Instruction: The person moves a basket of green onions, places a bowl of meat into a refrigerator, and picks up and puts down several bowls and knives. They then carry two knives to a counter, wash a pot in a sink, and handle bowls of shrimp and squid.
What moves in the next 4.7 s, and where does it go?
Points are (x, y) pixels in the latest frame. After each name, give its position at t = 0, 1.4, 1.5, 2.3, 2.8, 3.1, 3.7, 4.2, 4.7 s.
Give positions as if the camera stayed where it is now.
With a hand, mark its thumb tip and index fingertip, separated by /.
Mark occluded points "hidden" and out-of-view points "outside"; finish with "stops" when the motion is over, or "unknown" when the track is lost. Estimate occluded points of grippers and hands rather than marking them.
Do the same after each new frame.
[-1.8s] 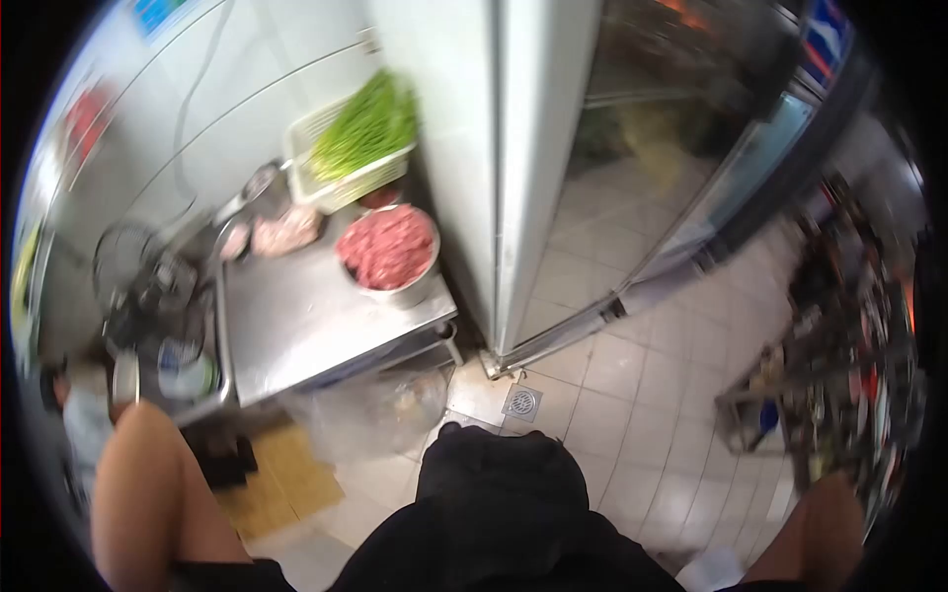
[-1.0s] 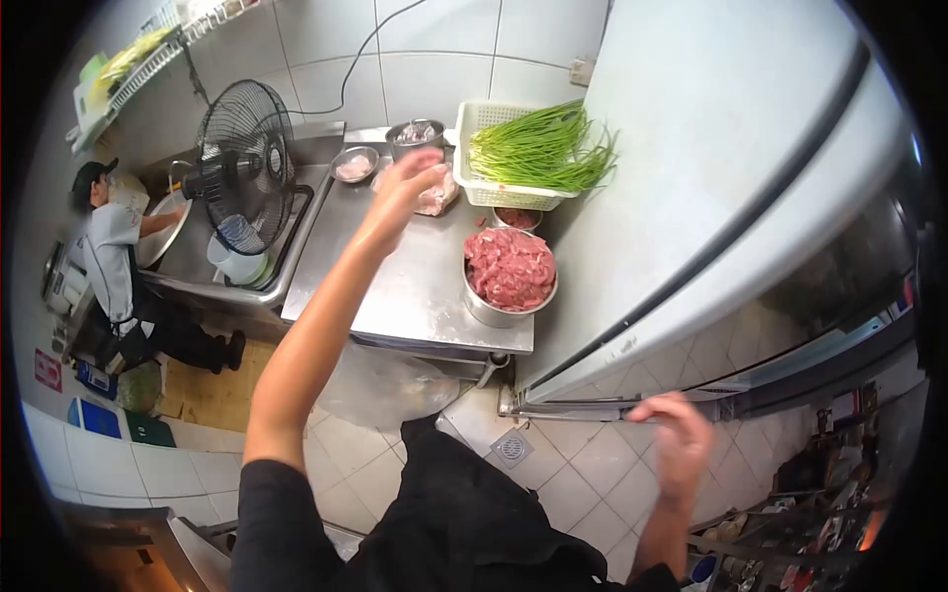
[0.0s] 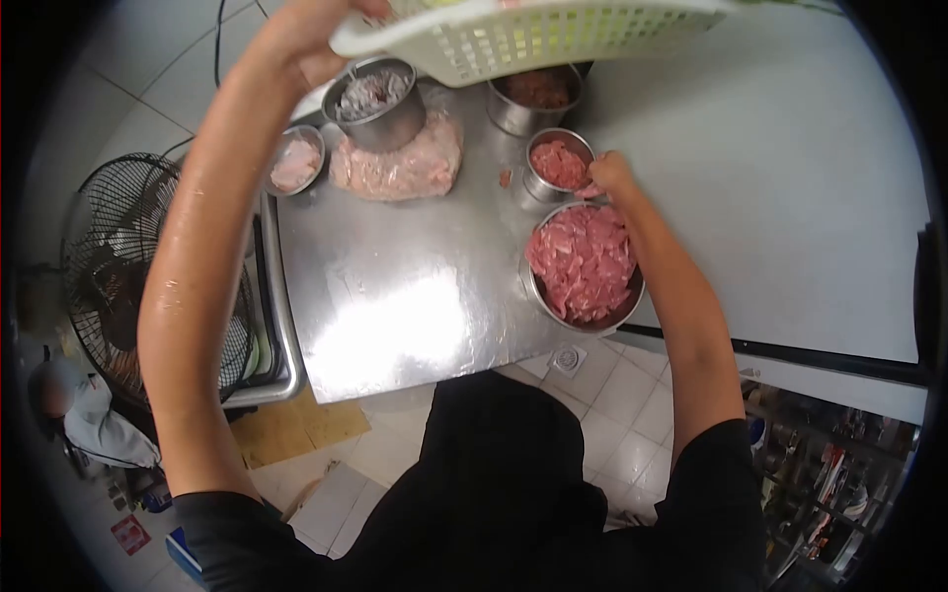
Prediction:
white basket of green onions: (526, 30) (563, 84) (569, 80) hidden hidden hidden hidden hidden hidden
small steel bowl of red meat: (558, 164) (590, 303) (596, 273) (708, 477) (745, 468) (774, 394) (763, 259) hidden hidden
glass refrigerator door: (849, 298) (849, 298) (849, 298) (849, 298) (846, 259) (841, 250) (836, 341) (836, 341) (867, 284)
left hand: (384, 4)/(397, 4) (455, 105)/(466, 88) (476, 102)/(480, 85) (789, 405)/(797, 393) (858, 261)/(859, 240) (861, 310)/(863, 289) (813, 320)/(816, 310) (831, 367)/(834, 362) (871, 360)/(881, 345)
right hand: (592, 166)/(588, 163) (619, 309)/(622, 288) (623, 292)/(625, 276) (714, 493)/(720, 485) (752, 482)/(755, 479) (784, 406)/(786, 400) (768, 264)/(769, 268) (733, 326)/(730, 324) (835, 388)/(836, 382)

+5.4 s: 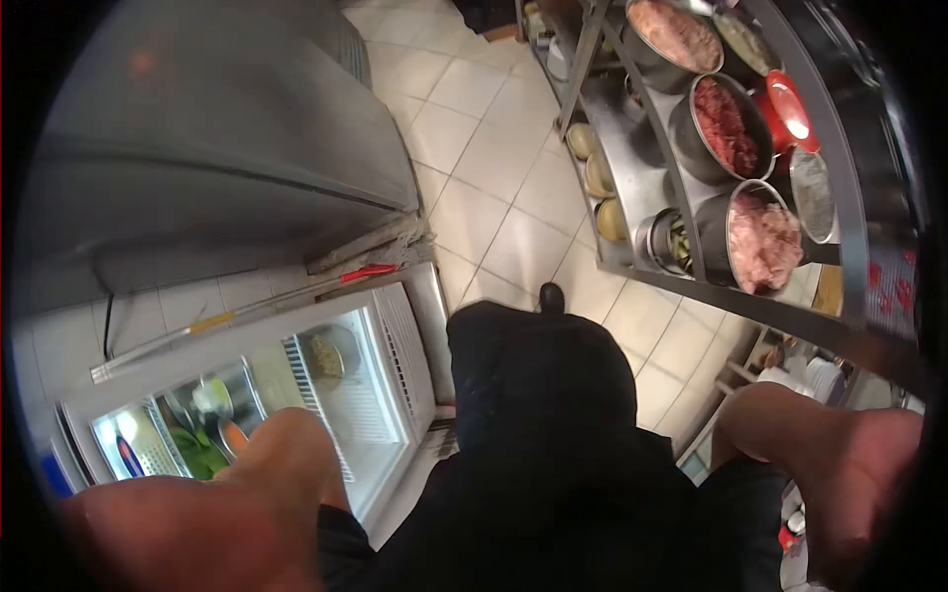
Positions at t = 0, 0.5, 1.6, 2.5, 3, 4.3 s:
stack of small beige bowls: (581, 141) (581, 141) (579, 146) (617, 207) (624, 230) (616, 219)

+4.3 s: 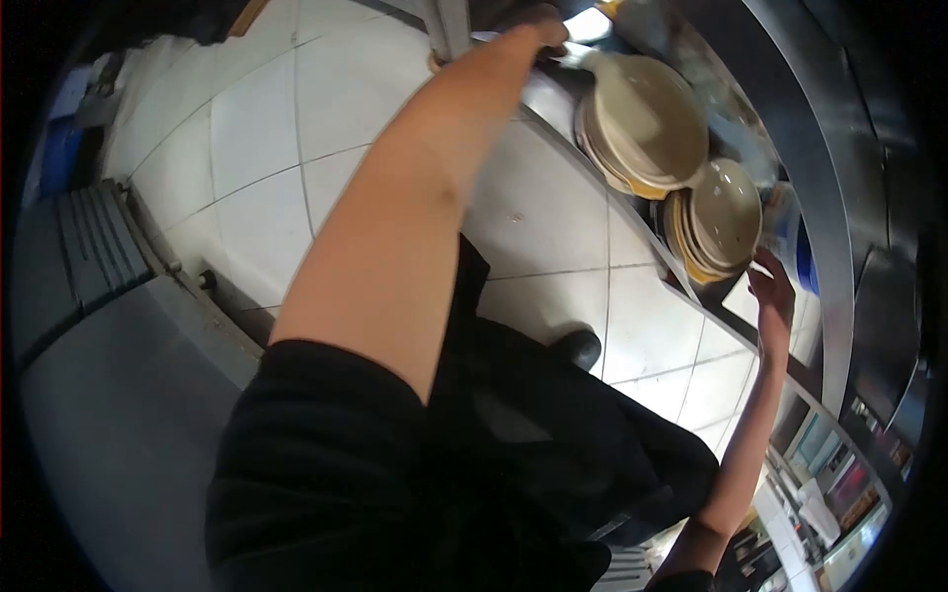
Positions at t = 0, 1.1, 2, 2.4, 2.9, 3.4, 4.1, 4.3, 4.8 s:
stack of yellow-rimmed clay pots: (680, 240) (680, 240) (680, 240) (680, 240) (680, 240) (680, 240) (680, 240) (680, 240) (666, 214)
long yellow-handled knife: hidden hidden (583, 17) (563, 35) (494, 55) (377, 179) (514, 231) stops
shorter yellow-handled knife: hidden hidden (588, 9) (572, 30) (508, 47) (333, 166) (478, 195) stops
left hand: (552, 38)/(550, 37) (581, 12)/(572, 26) (557, 19)/(551, 33) (549, 25)/(546, 35) (454, 60)/(444, 75) (255, 222)/(252, 243) (431, 203)/(429, 186) (549, 94)/(530, 89) (589, 85)/(583, 91)
right hand: (755, 270)/(758, 246) (749, 258)/(751, 238) (747, 233)/(744, 207) (748, 233)/(747, 208) (746, 227)/(745, 208) (752, 225)/(751, 209) (766, 268)/(768, 262) (753, 277)/(753, 262) (703, 240)/(710, 223)

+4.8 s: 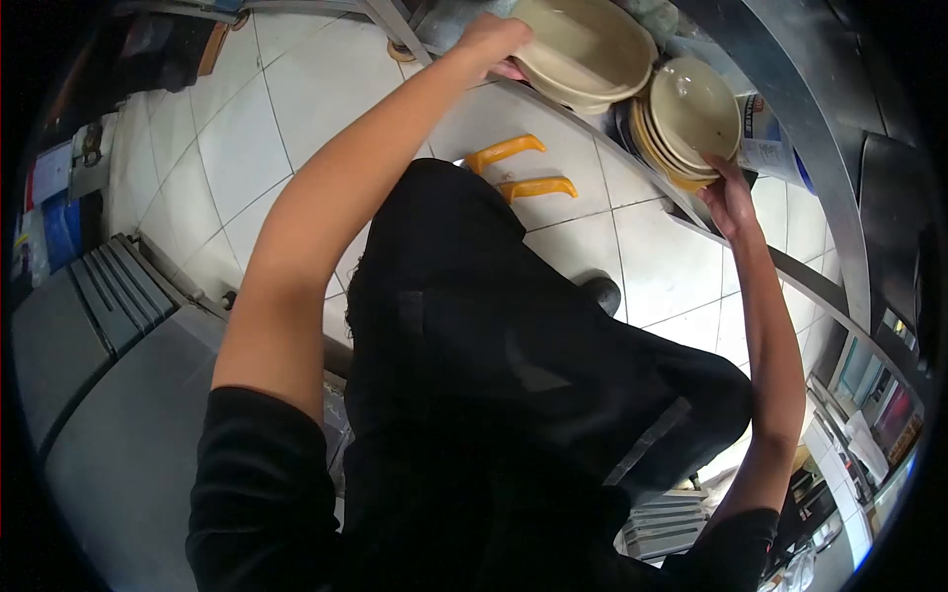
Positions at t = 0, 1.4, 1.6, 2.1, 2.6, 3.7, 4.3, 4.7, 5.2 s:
stack of small beige bowls: (693, 114) (595, 38) (598, 34) (595, 39) (650, 54) (715, 133) (675, 138) stops
stack of large beige clay pots: (581, 47) (474, 10) stops
stack of yellow-rimmed clay pots: (646, 141) (547, 82) (543, 76) (575, 54) (575, 54) (575, 54) (599, 63) (598, 59) (566, 2)
left hand: (531, 31)/(531, 39) (524, 137)/(516, 127) (524, 146)/(509, 116) (562, 63)/(549, 43) (614, 90)/(611, 92) (684, 157)/(697, 153) (554, 69)/(528, 42) (573, 73)/(523, 42) (489, 2)/outside
right hand: (694, 162)/(698, 144) (624, 61)/(629, 59) (621, 68)/(654, 73) (633, 62)/(650, 46) (689, 65)/(712, 59) (728, 145)/(731, 138) (670, 88)/(687, 66) (629, 53)/(641, 38) (664, 4)/outside

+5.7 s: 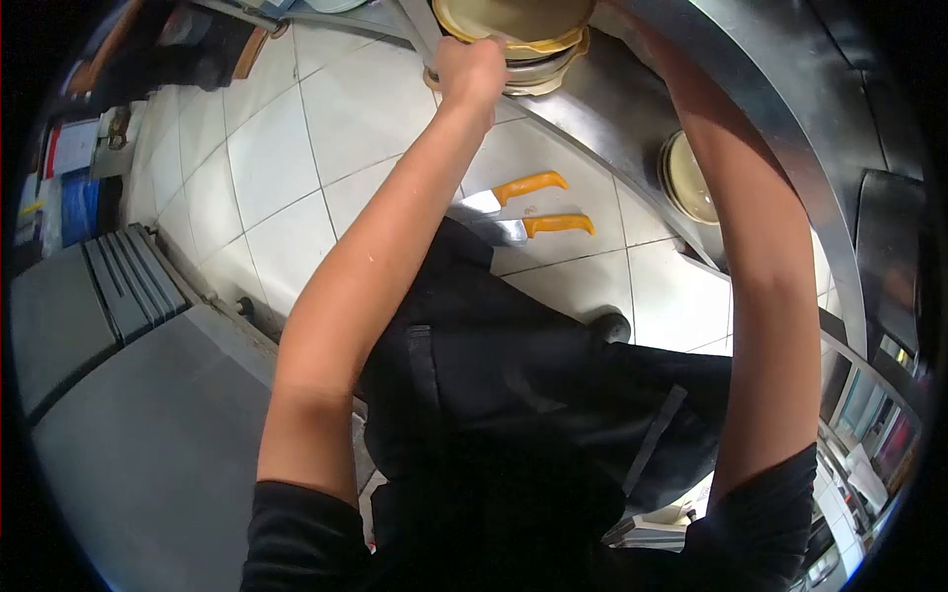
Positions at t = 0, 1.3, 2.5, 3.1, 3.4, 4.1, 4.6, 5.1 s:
left hand: (501, 37)/(491, 38) (565, 227)/(564, 192) unknown
right hand: outside (645, 273)/(642, 216) unknown

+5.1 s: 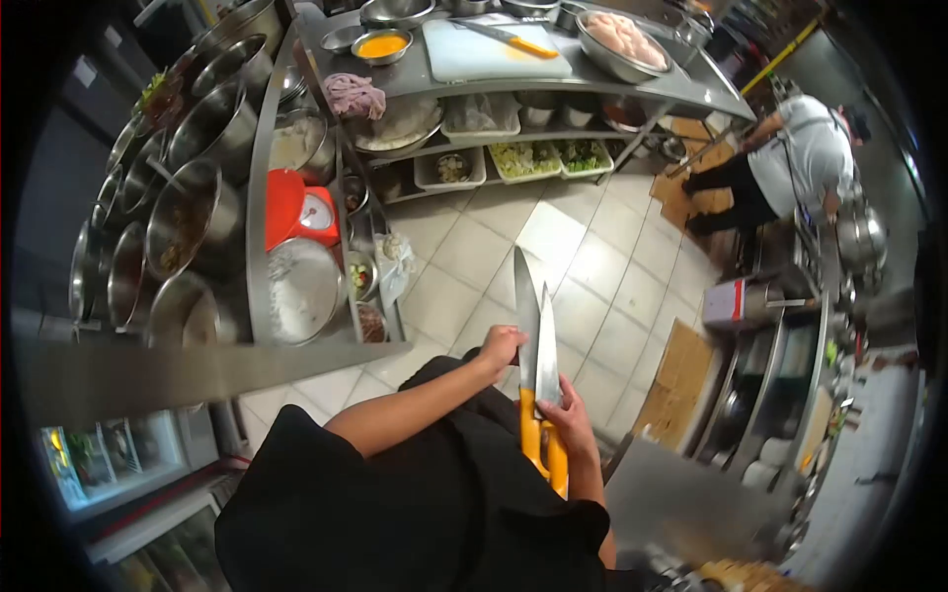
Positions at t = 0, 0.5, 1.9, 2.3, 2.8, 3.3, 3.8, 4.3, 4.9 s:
long yellow-handled knife: (529, 348) (507, 109) (473, 36) (473, 36) (473, 36) (491, 39) (495, 12) (492, 10) (502, 2)
shorter yellow-handled knife: (548, 382) (640, 140) outside outside outside stops
left hand: (526, 330)/(531, 335) (490, 93)/(492, 97) (475, 0)/outside (474, 38)/(474, 39) (470, 49)/(468, 47) (457, 51)/(454, 48) outside/(477, 1) outside outside
right hand: (537, 402)/(541, 374) (632, 206)/(629, 201) (517, 19)/(518, 29) (528, 38)/(524, 37) (508, 42)/(502, 31) (520, 52)/(512, 48) (534, 23)/(532, 36) (535, 22)/(531, 36) (538, 21)/(550, 28)

